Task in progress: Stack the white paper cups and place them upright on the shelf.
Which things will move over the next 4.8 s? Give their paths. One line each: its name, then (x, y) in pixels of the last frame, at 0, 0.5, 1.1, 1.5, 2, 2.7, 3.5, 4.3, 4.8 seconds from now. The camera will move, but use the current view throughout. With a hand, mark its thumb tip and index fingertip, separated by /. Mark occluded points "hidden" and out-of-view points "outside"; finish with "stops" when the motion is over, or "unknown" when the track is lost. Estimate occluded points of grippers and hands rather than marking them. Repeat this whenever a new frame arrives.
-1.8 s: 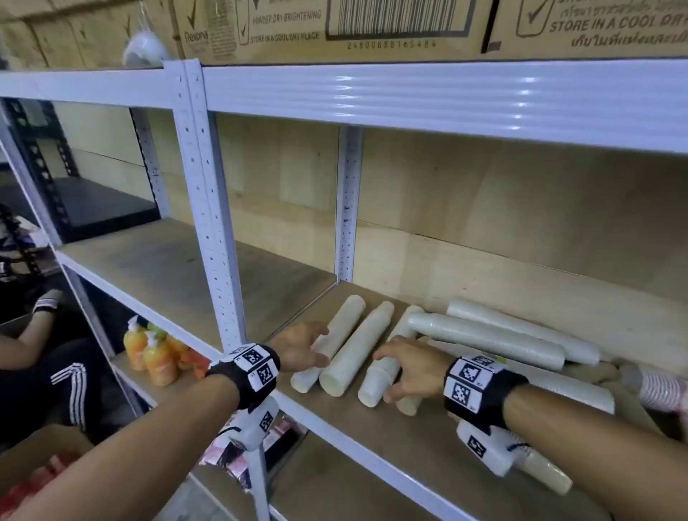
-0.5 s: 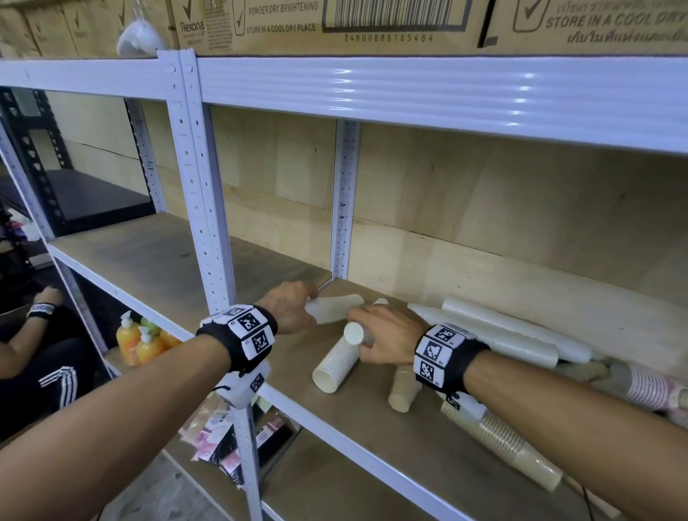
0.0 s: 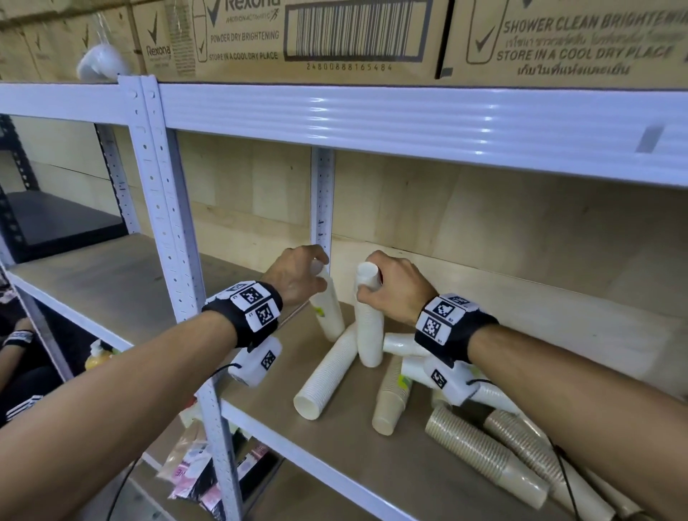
white paper cup stack: (327, 306) (328, 272) (303, 237) (299, 242) (298, 241) (300, 241) stops
white paper cup stack: (369, 316) (370, 271) (340, 257) (335, 266) stops
left hand: (322, 281)/(325, 261) (333, 244)/(335, 225) (325, 223)/(324, 209) (329, 233)/(326, 219) (327, 236)/(332, 223) (333, 233)/(329, 221) (332, 232)/(327, 223) (332, 234)/(326, 227) (332, 236)/(328, 213)
right hand: (361, 288)/(368, 274) (366, 234)/(374, 219) (340, 223)/(348, 213) (337, 235)/(347, 228) (336, 231)/(347, 224) (341, 234)/(338, 224) (331, 230)/(347, 229) (336, 232)/(347, 235) (340, 237)/(348, 216)

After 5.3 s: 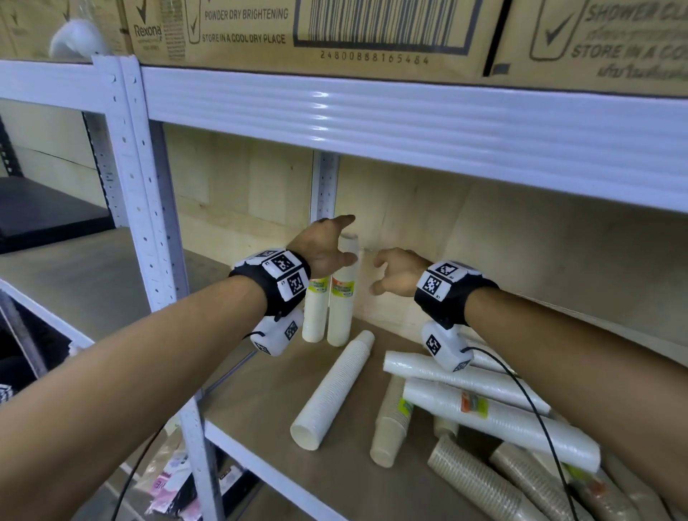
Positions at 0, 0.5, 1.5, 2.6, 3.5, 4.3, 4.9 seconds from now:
white paper cup stack: (333, 389) (333, 389) (335, 391) (330, 297) (330, 334) (330, 336) (337, 335)
white paper cup stack: (462, 378) (462, 378) (442, 372) (394, 297) (363, 341) (366, 345) (369, 341)
left hand: (356, 253)/(350, 213) (370, 345)/(362, 304) (354, 388)/(341, 350) (339, 317)/(323, 282) (346, 331)/(332, 287) (352, 275)/(351, 260) (353, 277)/(362, 260)
right hand: (369, 290)/(375, 263) (426, 362)/(423, 328) (444, 379)/(432, 351) (379, 286)/(397, 259) (358, 312)/(374, 282) (361, 275)/(364, 266) (368, 280)/(371, 257)

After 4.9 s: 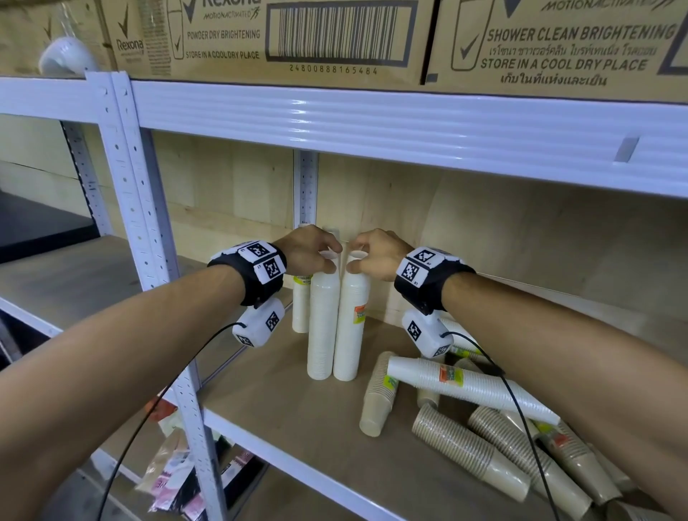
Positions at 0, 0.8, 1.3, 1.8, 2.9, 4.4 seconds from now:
white paper cup stack: (323, 318) (324, 318) (325, 318) (321, 315) (287, 290) (303, 310)
white paper cup stack: (350, 319) (354, 319) (355, 319) (350, 316) (313, 292) (323, 306)
left hand: (334, 264)/(342, 249) (338, 261)/(339, 248) (340, 264)/(342, 248) (332, 259)/(333, 247) (299, 242)/(298, 231) (430, 369)/(438, 345)
right hand: (349, 266)/(350, 246) (352, 265)/(351, 248) (362, 268)/(352, 248) (352, 266)/(346, 248) (319, 252)/(314, 234) (520, 355)/(527, 326)

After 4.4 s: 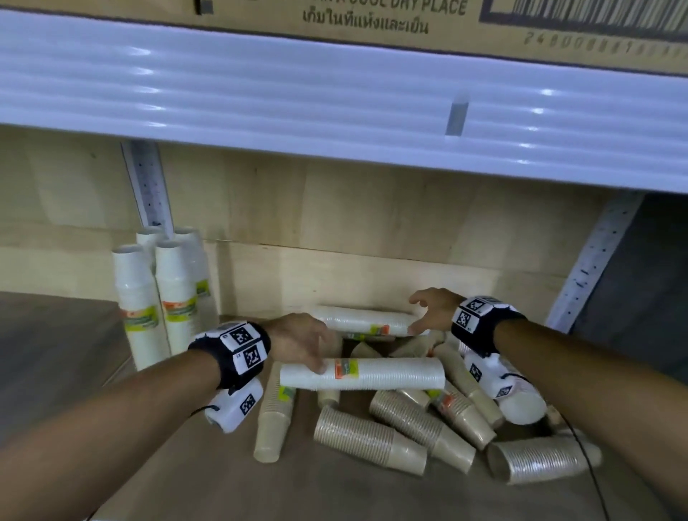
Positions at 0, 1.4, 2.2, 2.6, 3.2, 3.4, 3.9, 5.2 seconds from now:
white paper cup stack: (362, 374) (371, 357) (260, 278) (218, 306) (215, 336) (213, 340) (211, 341) (127, 364)
white paper cup stack: (368, 322) (376, 305) (324, 285) (266, 306) (243, 335) (239, 338) (241, 337) (170, 363)
left hand: (323, 371)/(330, 341) (341, 341)/(338, 321) (263, 215)/(261, 180) (234, 245)/(231, 216) (235, 276)/(231, 251) (234, 261)/(221, 243) (232, 262)/(220, 249) (154, 276)/(157, 268)
right hand: (407, 331)/(410, 300) (401, 303)/(405, 292) (327, 229)/(331, 204) (268, 243)/(271, 212) (244, 269)/(245, 249) (240, 262)/(244, 261) (240, 262)/(243, 257) (179, 271)/(188, 263)

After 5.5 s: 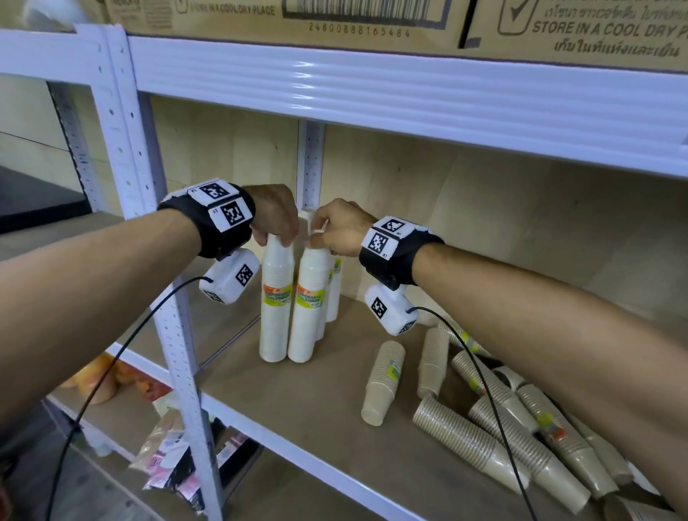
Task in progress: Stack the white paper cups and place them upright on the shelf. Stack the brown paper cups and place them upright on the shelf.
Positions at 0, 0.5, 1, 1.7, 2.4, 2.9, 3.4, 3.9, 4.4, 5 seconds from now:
white paper cup stack: (276, 299) (273, 297) (271, 273) stops
white paper cup stack: (310, 301) (300, 299) (312, 262) stops
brown paper cup stack: (383, 382) (383, 382) (383, 382) (384, 385) (386, 383) (386, 372) (381, 361) (374, 335) (376, 309) (373, 309)
brown paper cup stack: (471, 443) (471, 443) (471, 443) (468, 443) (464, 446) (460, 434) (432, 405) (420, 365) (406, 315) (397, 313)
left hand: (289, 243)/(289, 238) (286, 234)/(295, 225) (362, 226)/(365, 217) (407, 380)/(397, 339) (390, 420)/(388, 360) (374, 395)/(381, 355) (379, 339)/(386, 325) (378, 304)/(388, 293) (378, 277)/(388, 267) (376, 284)/(380, 272)
right hand: (307, 241)/(316, 235) (299, 241)/(302, 231) (353, 261)/(357, 244) (447, 415)/(449, 387) (457, 462)/(462, 416) (454, 444)/(456, 402) (437, 394)/(438, 364) (415, 346)/(415, 321) (400, 299)/(400, 276) (392, 297)/(392, 277)

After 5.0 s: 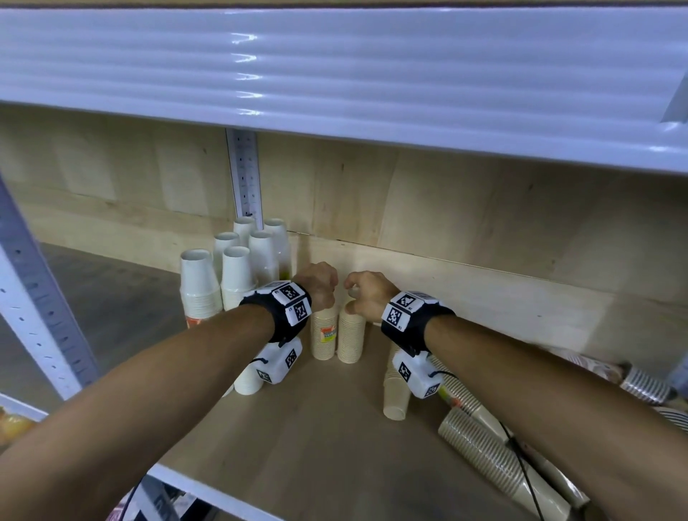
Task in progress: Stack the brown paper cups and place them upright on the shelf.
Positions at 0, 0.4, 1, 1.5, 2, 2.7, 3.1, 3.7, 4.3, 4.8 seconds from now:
brown paper cup stack: (324, 329) (325, 328) (322, 328) (321, 327) (321, 327) (328, 358) stops
brown paper cup stack: (350, 330) (351, 328) (348, 327) (347, 326) (346, 324) (359, 354) stops
brown paper cup stack: (397, 385) (397, 385) (397, 385) (397, 385) (397, 385) (397, 385) (397, 385) (406, 380) (401, 378) (388, 369)
brown paper cup stack: (501, 464) (501, 464) (501, 464) (501, 464) (501, 464) (501, 464) (501, 464) (493, 459) (487, 455) (453, 408)
left hand: (329, 296)/(334, 281) (333, 293)/(329, 284) (330, 297)/(336, 285) (331, 298)/(337, 286) (332, 294)/(339, 289) (387, 271)/(388, 258) (430, 352)/(419, 317) (416, 408)/(395, 366) (391, 400)/(386, 364) (382, 336)/(388, 321)
right hand: (347, 309)/(346, 286) (341, 299)/(354, 290) (341, 302)/(348, 293) (341, 303)/(348, 291) (341, 301)/(349, 290) (397, 316)/(405, 289) (455, 390)/(461, 365) (494, 481)/(499, 437) (489, 480)/(490, 432) (462, 400)/(468, 377)

